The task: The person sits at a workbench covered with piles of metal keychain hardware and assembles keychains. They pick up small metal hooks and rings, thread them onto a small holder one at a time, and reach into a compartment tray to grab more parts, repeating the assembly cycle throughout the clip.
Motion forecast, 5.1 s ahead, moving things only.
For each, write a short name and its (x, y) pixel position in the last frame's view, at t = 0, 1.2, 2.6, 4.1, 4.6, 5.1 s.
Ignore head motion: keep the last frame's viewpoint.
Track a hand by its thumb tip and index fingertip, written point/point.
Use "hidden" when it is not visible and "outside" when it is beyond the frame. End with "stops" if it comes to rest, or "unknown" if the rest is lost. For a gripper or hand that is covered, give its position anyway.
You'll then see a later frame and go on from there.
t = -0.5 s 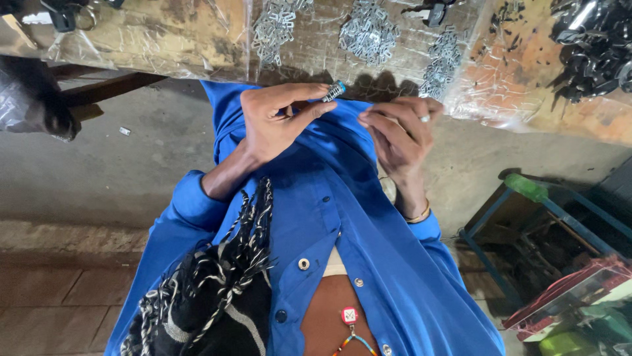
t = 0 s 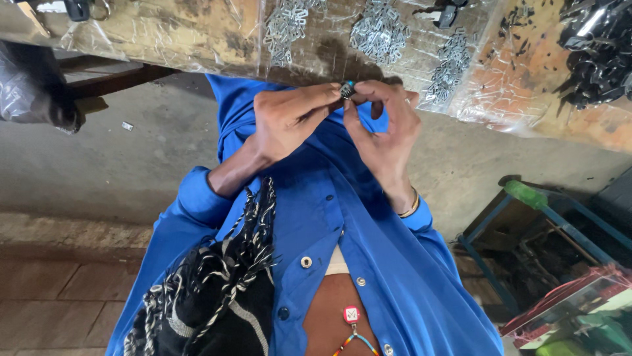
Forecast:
small metal lock cylinder with blue end: (347, 90) (332, 84) (340, 93) hidden hidden outside
key with black plastic head: (440, 16) (440, 16) (489, 73) (595, 21) (441, 9) (440, 1)
left hand: (329, 103)/(334, 91) (325, 98)/(318, 82) (341, 99)/(344, 79) outside unknown
right hand: (347, 103)/(360, 88) (363, 105)/(367, 101) (469, 68)/(492, 63) (611, 8)/(617, 7) (464, 10)/outside outside

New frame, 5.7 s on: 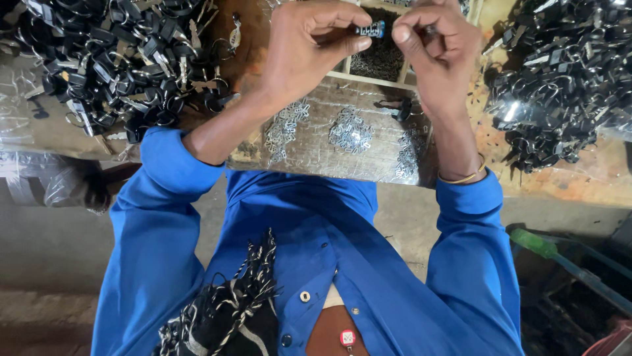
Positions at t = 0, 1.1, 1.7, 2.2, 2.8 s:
small metal lock cylinder with blue end: (371, 31) (365, 23) (364, 31) (365, 32) (360, 38)
left hand: (365, 44)/(365, 21) (359, 37)/(354, 19) (363, 44)/(356, 25) (361, 47)/(354, 28) (361, 50)/(353, 30)
right hand: (392, 32)/(397, 26) (387, 37)/(388, 31) (379, 27)/(382, 29) (385, 21)/(394, 16) (372, 36)/(374, 28)

